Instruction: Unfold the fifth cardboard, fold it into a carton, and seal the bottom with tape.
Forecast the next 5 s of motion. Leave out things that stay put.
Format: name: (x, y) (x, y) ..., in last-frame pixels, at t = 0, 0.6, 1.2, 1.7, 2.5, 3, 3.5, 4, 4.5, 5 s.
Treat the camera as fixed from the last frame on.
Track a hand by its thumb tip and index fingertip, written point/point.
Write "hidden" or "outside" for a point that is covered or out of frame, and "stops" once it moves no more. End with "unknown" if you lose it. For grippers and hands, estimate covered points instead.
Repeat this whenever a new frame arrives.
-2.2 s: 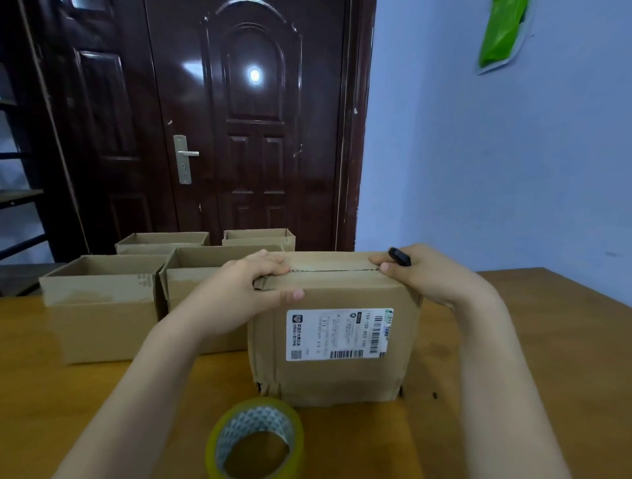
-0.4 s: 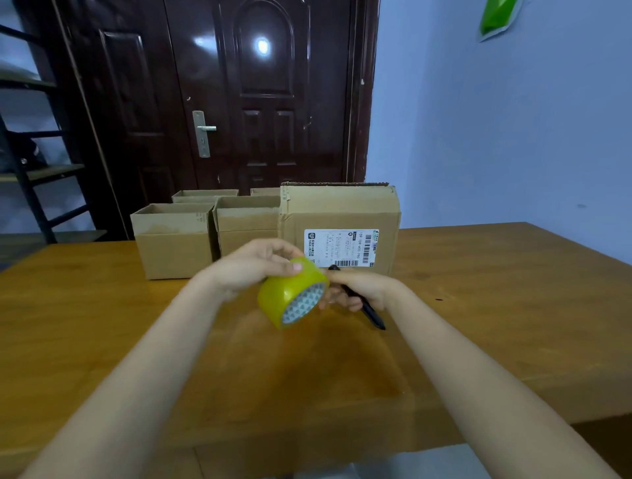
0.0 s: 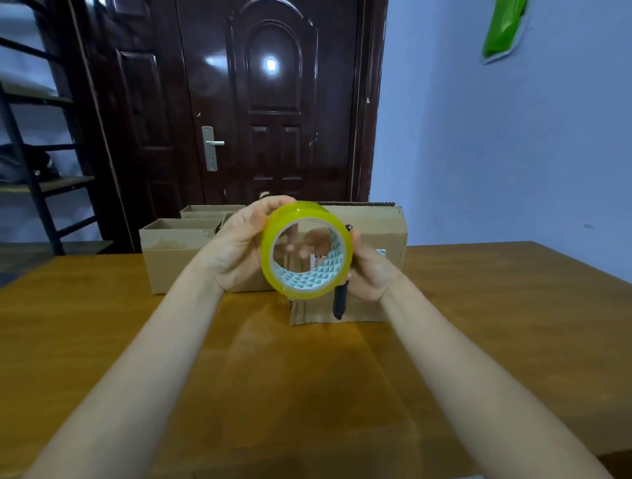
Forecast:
cardboard carton with shipping label: (365, 252) (365, 252) (365, 252) (365, 252) (365, 252) (365, 252) (365, 252) (365, 252) (365, 252) (347, 250)
yellow roll of packing tape: (305, 250) (313, 183) (334, 147) (359, 114) (411, 141) (413, 144) (438, 150) (456, 150) (460, 156) (455, 166)
black pen-shaped cutter: (342, 286) (363, 153) (389, 111) (409, 117) (414, 111) (437, 123) (444, 138) (469, 129) (473, 131) (469, 141)
right hand: (348, 225)/(303, 241) (325, 150)/(333, 168) (334, 122)/(357, 129) (366, 121)/(361, 103) (402, 138)/(400, 131) (422, 140)/(418, 128) (449, 143)/(436, 129) (465, 140)/(452, 128) (465, 143)/(455, 136) (459, 155)/(452, 152)

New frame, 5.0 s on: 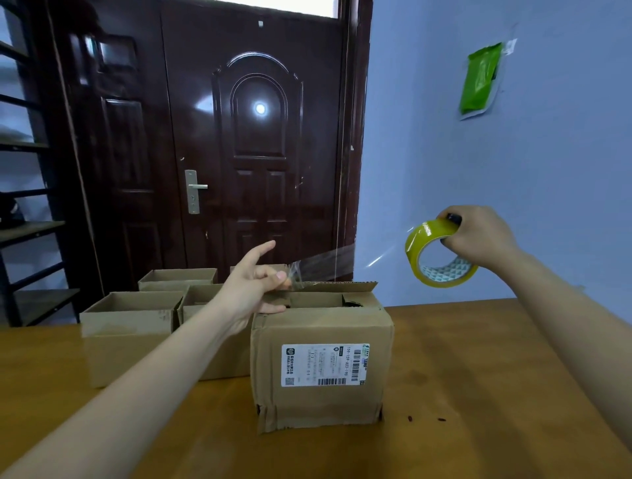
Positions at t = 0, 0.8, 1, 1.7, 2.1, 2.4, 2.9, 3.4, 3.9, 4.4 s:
yellow roll of packing tape: (441, 253) (436, 261) (436, 267) (430, 284) (422, 299) (421, 306) (415, 314) (413, 317) stops
black pen-shaped cutter: (454, 219) (446, 225) (443, 229) (430, 242) (414, 263) (408, 272) (401, 279) (399, 286) stops
left hand: (286, 275)/(276, 241) (283, 278)/(283, 259) (277, 279)/(271, 257) (268, 285)/(270, 285) (263, 286)/(262, 280) (262, 285)/(256, 280) (261, 287)/(259, 280) (260, 286)/(261, 284) (255, 288)/(247, 274) (254, 288)/(232, 245)
right hand: (445, 233)/(437, 229) (439, 241)/(436, 238) (440, 247)/(439, 243) (426, 264)/(434, 258) (419, 280)/(427, 273) (418, 284)/(421, 281) (413, 293)/(416, 288) (403, 297)/(409, 293) stops

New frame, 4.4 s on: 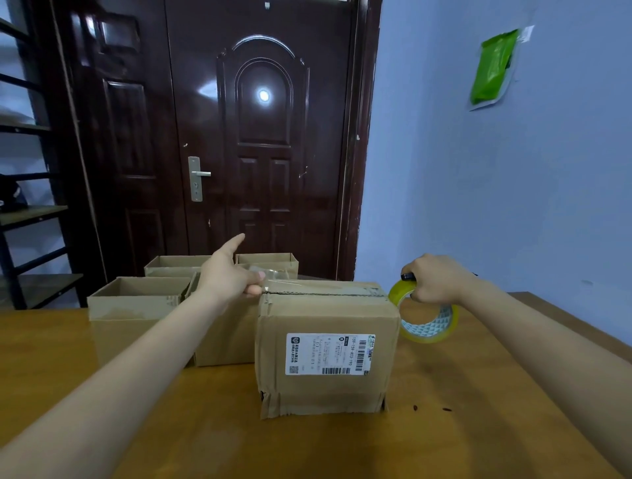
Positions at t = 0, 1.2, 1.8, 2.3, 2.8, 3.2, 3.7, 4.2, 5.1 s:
yellow roll of packing tape: (423, 310) (422, 312) (421, 317) (420, 316) (423, 321) (421, 323) (423, 323) (430, 348) (423, 358)
black pen-shaped cutter: (409, 278) (409, 278) (409, 281) (410, 282) (411, 287) (412, 288) (450, 315) (426, 319) (459, 310)
left hand: (262, 276)/(240, 232) (254, 279)/(240, 245) (257, 297)/(239, 293) (261, 248)/(264, 238) (329, 300)/(343, 288) (400, 340)/(401, 290) (399, 341)/(396, 294) (396, 339)/(397, 290) (396, 344)/(401, 310)
right hand: (416, 288)/(424, 283) (418, 289)/(424, 285) (417, 294)/(418, 291) (417, 294)/(417, 293) (421, 298)/(420, 298) (412, 302)/(415, 299) (416, 314)/(423, 314) (422, 337)/(422, 329) (454, 276)/(445, 295)

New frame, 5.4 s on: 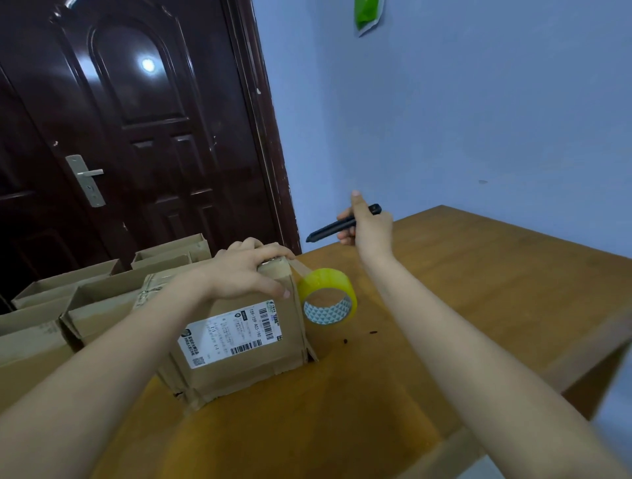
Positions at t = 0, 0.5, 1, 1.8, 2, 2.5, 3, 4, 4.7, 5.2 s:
cardboard carton with shipping label: (227, 331) (225, 333) (225, 333) (224, 333) (223, 332) (223, 333) (224, 329) (231, 326) (253, 242) (250, 149)
yellow roll of packing tape: (327, 296) (327, 296) (327, 296) (319, 291) (318, 291) (341, 335) (355, 362) stops
black pen-shaped cutter: (344, 224) (329, 247) (344, 252) (353, 285) (351, 295) (331, 321) (305, 222) (304, 278) (359, 219) (373, 179)
left hand: (290, 293)/(301, 257) (291, 294)/(299, 255) (289, 294)/(299, 257) (290, 295)/(301, 258) (289, 294)/(300, 257) (288, 293)/(298, 257) (278, 253)/(265, 212) (154, 281)/(147, 268) (110, 173)/(165, 183) (183, 176)/(152, 145)
right hand: (355, 191)/(340, 219) (340, 217)/(326, 241) (350, 219)/(346, 244) (325, 284)/(320, 270) (326, 297)/(315, 284) (333, 348)/(351, 335) (290, 224)/(289, 236) (287, 255)/(283, 253) (307, 147)/(309, 168) (332, 143)/(323, 135)

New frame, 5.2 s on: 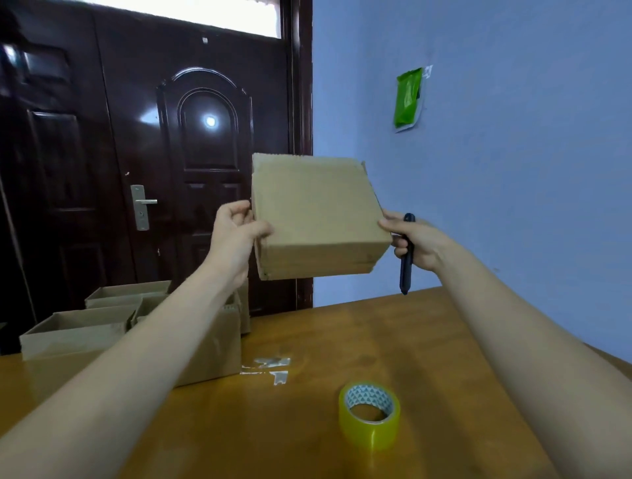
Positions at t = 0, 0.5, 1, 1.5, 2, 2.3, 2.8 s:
cardboard carton with shipping label: (318, 217) (317, 296) (307, 303) stops
black pen-shaped cutter: (407, 254) (383, 320) (364, 330) (357, 315) (309, 343) (287, 379) (258, 437)
left hand: (271, 229)/(253, 205) (276, 325)/(274, 297) (289, 336)/(257, 305) (282, 349)/(258, 318) (270, 350)/(272, 334) (254, 326)/(258, 312) (212, 338)/(219, 313)
right hand: (378, 222)/(372, 215) (370, 306)/(369, 302) (351, 317)/(347, 310) (357, 316)/(353, 322) (310, 351)/(309, 336) (296, 377)/(287, 376) (267, 430)/(244, 433)

